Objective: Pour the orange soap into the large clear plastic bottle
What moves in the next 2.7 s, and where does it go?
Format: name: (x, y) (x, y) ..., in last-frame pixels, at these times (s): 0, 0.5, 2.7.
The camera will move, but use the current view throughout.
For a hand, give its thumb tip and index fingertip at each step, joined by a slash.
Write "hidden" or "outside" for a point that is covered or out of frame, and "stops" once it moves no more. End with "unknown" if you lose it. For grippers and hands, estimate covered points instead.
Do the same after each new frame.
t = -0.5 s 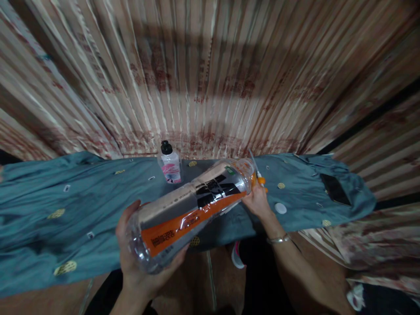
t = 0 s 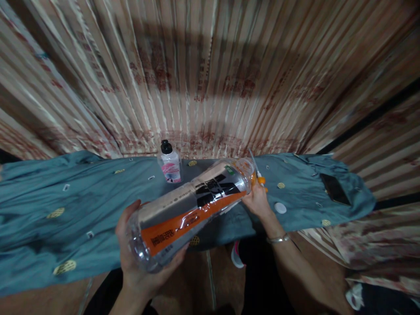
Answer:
left hand: (184, 236)/(147, 204) (184, 236)/(147, 206) (173, 240)/(137, 208)

